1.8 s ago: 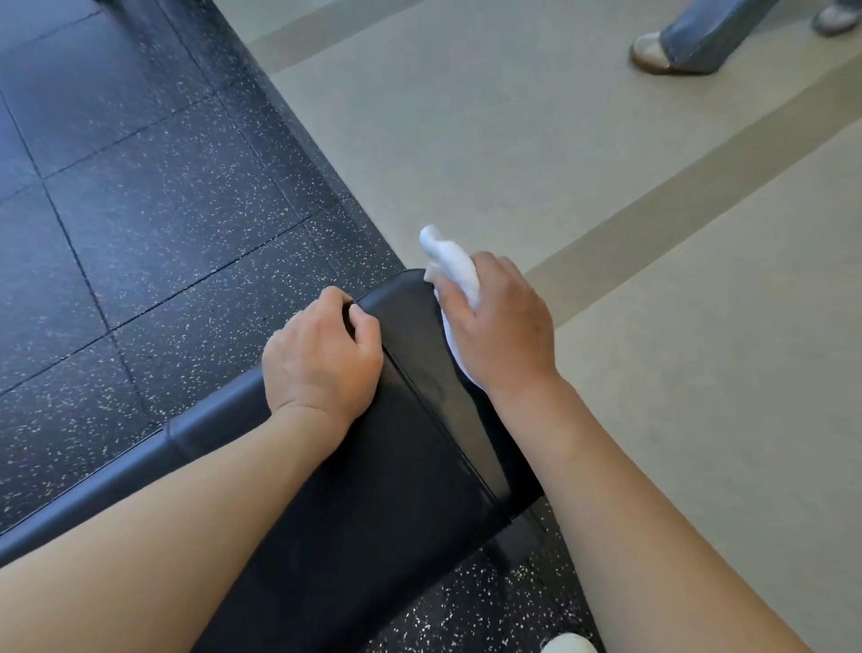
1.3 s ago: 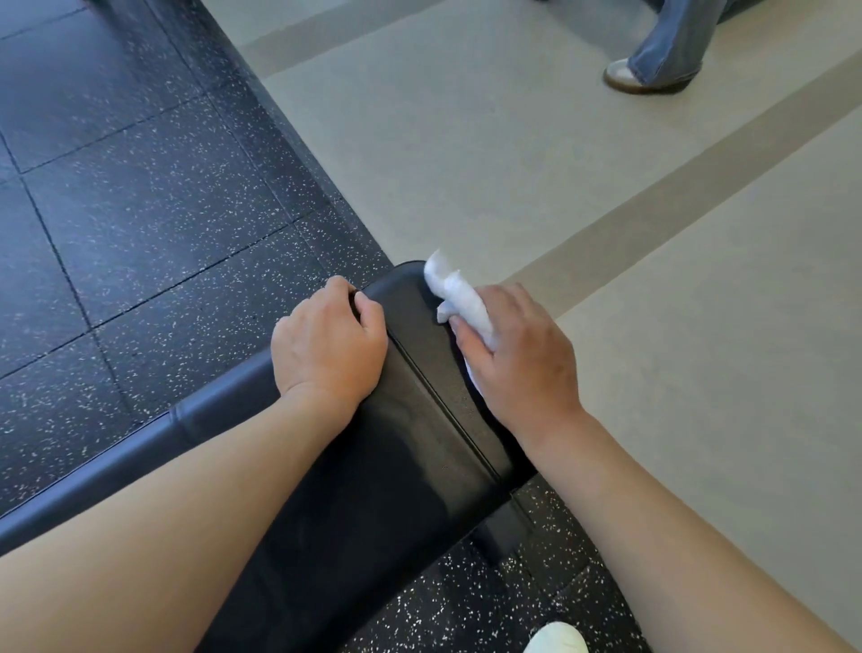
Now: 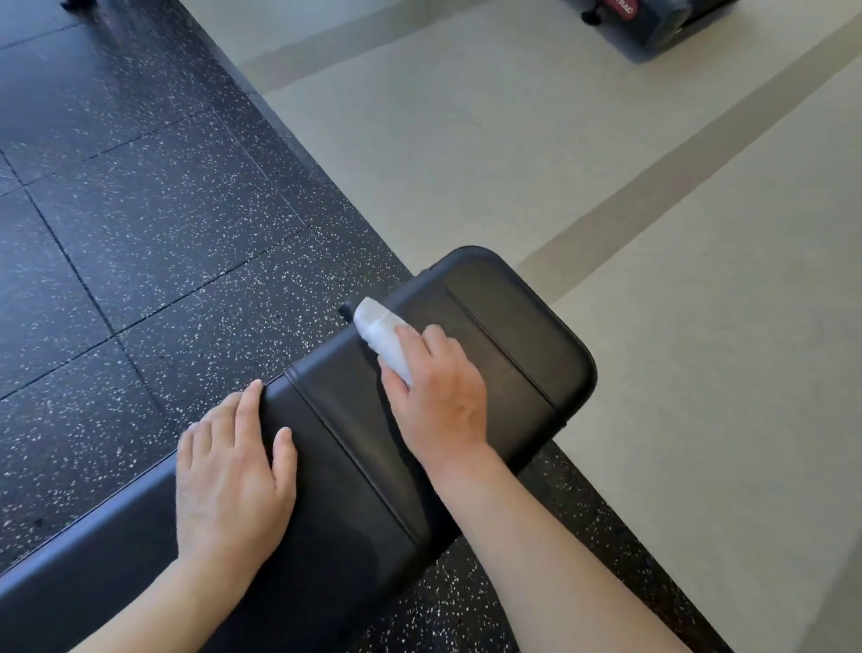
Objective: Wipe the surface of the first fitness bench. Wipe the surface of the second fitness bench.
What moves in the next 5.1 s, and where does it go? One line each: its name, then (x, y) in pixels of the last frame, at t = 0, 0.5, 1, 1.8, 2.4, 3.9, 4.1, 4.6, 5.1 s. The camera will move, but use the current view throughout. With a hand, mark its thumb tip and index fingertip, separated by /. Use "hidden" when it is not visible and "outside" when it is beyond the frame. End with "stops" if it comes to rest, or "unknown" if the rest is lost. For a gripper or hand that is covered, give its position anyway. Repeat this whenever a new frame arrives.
white cleaning wipe: (391, 345) (464, 349) (429, 407) (477, 368) (325, 351) hidden hidden hidden hidden
right hand: (392, 367)/(406, 342) (462, 368)/(477, 346) (444, 424)/(437, 386) (477, 389)/(488, 366) (331, 372)/(342, 344) unknown

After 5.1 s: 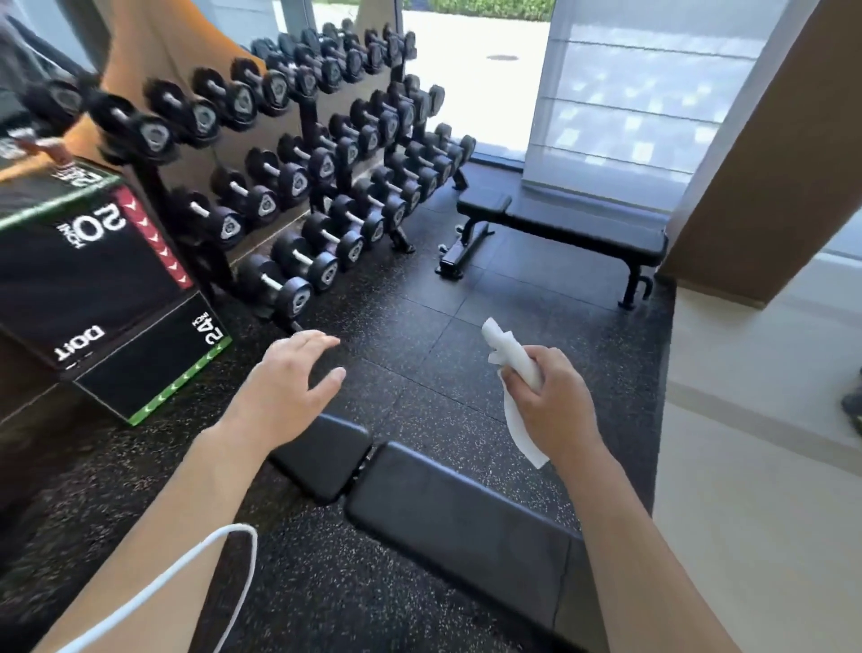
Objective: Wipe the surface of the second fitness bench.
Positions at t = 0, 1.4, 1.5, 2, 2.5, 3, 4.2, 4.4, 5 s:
white cleaning wipe: (519, 369) (66, 327) (75, 310) (115, 217) (138, 190) (119, 160) (308, 116) (315, 104) (346, 94)
left hand: (338, 370)/(336, 340) outside outside outside (28, 197)/(27, 181) (31, 155)/(38, 139) (247, 109)/(254, 98) (259, 98)/(266, 87) (305, 88)/(313, 81)
right hand: (507, 369)/(512, 357) (49, 328)/(67, 320) (60, 313)/(75, 306) (104, 217)/(115, 217) (131, 189)/(141, 190) (111, 156)/(121, 160) (303, 111)/(307, 117) (309, 99)/(316, 106) (343, 90)/(348, 94)

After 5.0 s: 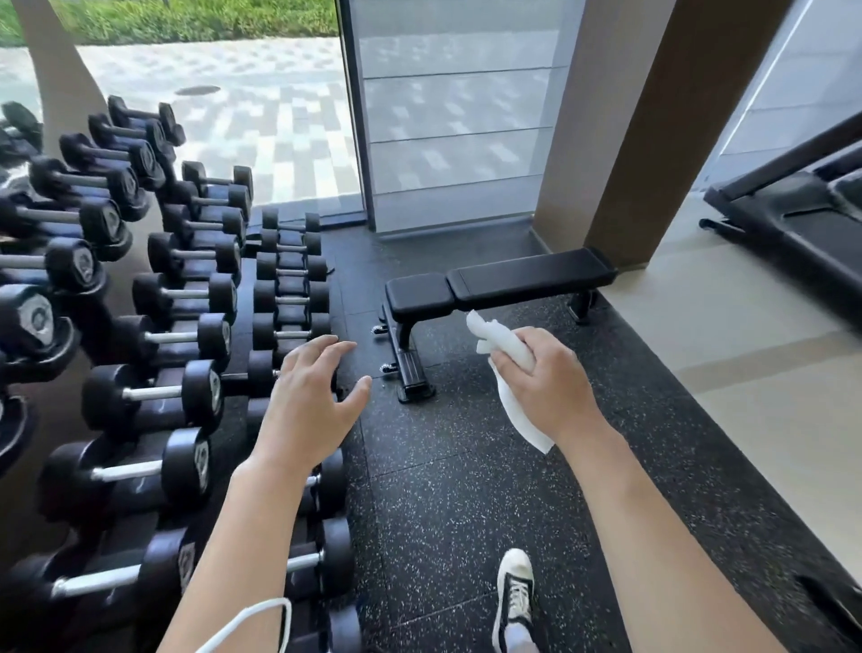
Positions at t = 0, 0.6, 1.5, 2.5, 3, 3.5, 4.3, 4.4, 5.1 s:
white cleaning wipe: (510, 354) (562, 233) (490, 143) (457, 138) (433, 192) (402, 254) (400, 306) (395, 299) (393, 289)
left hand: (365, 379)/(352, 344) (467, 255)/(453, 234) (422, 159)/(416, 149) (391, 146)/(383, 138) (389, 199)/(382, 202) (387, 272)/(379, 265) (405, 307)/(388, 302) (407, 308)/(390, 303) (389, 296)/(389, 294)
right hand: (499, 350)/(503, 350) (554, 231)/(553, 232) (482, 141)/(483, 143) (452, 137)/(452, 140) (429, 191)/(429, 194) (398, 254)/(397, 253) (403, 307)/(400, 304) (400, 298)/(397, 296) (397, 290)/(395, 287)

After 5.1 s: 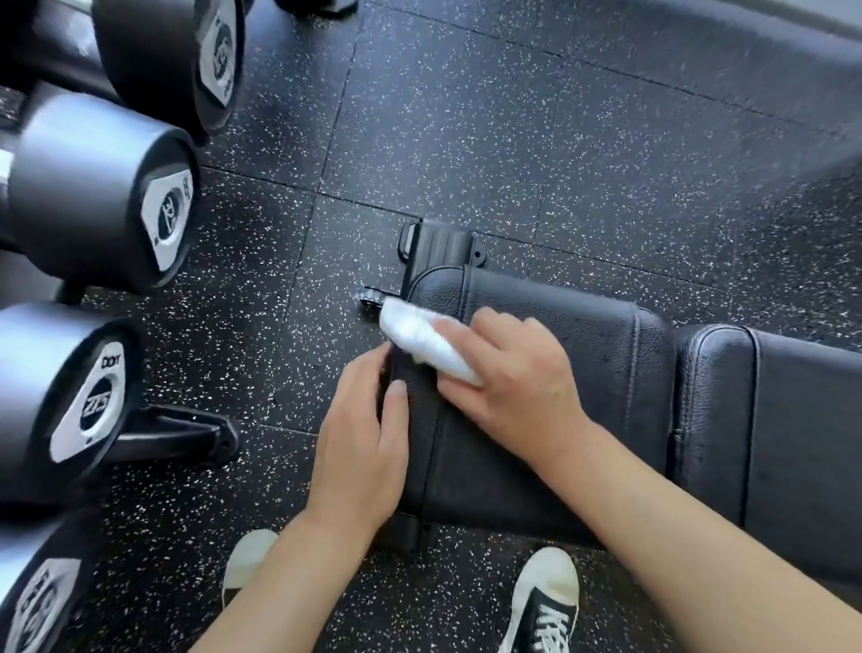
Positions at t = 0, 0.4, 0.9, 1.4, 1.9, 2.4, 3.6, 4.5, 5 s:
white cleaning wipe: (431, 342) (470, 297) (440, 250) (602, 282) (506, 401) (482, 274) (493, 365) (633, 387) (633, 284)
left hand: (390, 384)/(400, 351) (422, 318)/(403, 294) (420, 319)/(403, 303) (418, 321)/(401, 299) (418, 322)/(400, 303) (418, 322)/(401, 300) (408, 325)/(401, 304) (468, 364)/(508, 321) (467, 366)/(506, 318)
right hand: (442, 362)/(444, 324) (485, 317)/(491, 286) (450, 273)/(461, 267) (604, 296)/(606, 289) (531, 416)/(530, 384) (492, 297)/(505, 265) (491, 392)/(517, 361) (633, 401)/(645, 372) (635, 288)/(641, 290)

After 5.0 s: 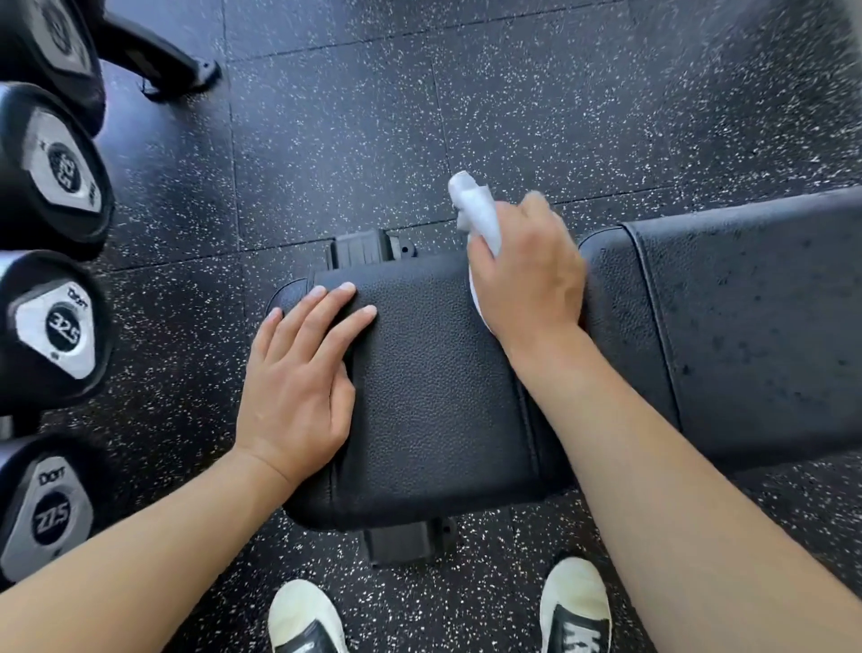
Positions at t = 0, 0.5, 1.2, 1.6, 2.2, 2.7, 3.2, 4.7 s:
white cleaning wipe: (481, 225) (497, 241) (328, 252) (449, 237) (455, 228) (269, 279) (243, 452) (472, 244)
left hand: (340, 368)/(363, 308) (339, 368)/(362, 309) (341, 384)/(365, 317) (337, 382)/(363, 316) (337, 386)/(365, 316) (353, 402)/(360, 336) (400, 499)/(379, 434) (430, 269)/(427, 273)
right hand: (481, 229)/(496, 227) (492, 250)/(497, 248) (312, 253)/(353, 268) (436, 235)/(456, 254) (437, 229)/(461, 248) (256, 285)/(291, 287) (231, 462)/(261, 432) (477, 244)/(494, 257)

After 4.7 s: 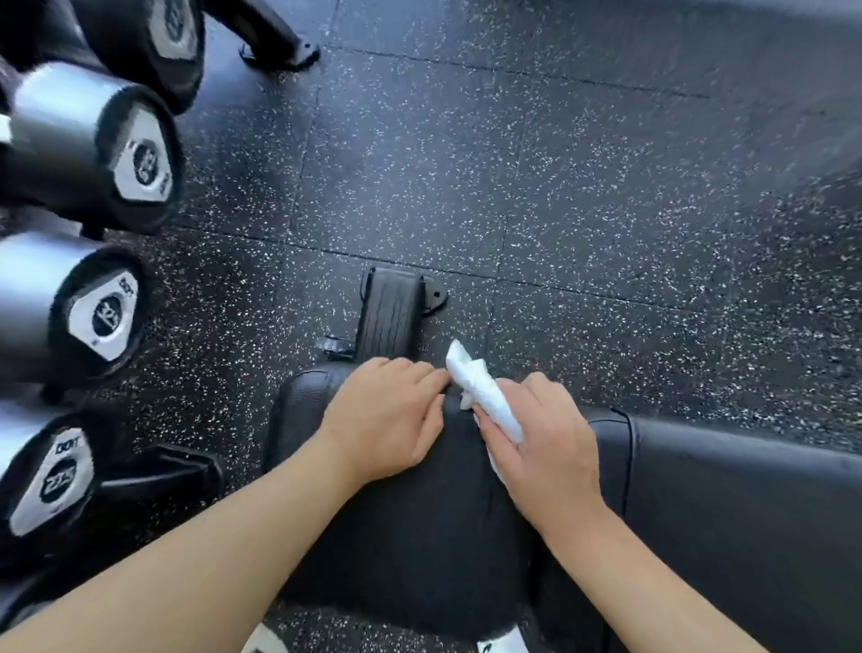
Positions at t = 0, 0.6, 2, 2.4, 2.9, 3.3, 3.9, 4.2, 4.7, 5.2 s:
white cleaning wipe: (483, 393) (458, 480) (483, 571) outside (291, 638) (513, 649) (495, 577) (519, 447) (482, 512) (494, 379)
left hand: (438, 401)/(437, 390) (432, 394)/(438, 381) (422, 516)/(468, 464) (424, 517)/(473, 475) (422, 518)/(470, 476) (422, 519)/(470, 476) (419, 519)/(468, 469) (421, 515)/(467, 466) (421, 517)/(465, 466) (424, 516)/(456, 446)
right hand: (487, 400)/(500, 410) (477, 499)/(486, 479) (468, 586)/(492, 598) outside/(509, 652) (281, 633)/(303, 624) outside/(511, 647) (474, 580)/(497, 598) (504, 462)/(529, 470) (473, 529)/(497, 516) (485, 389)/(504, 390)

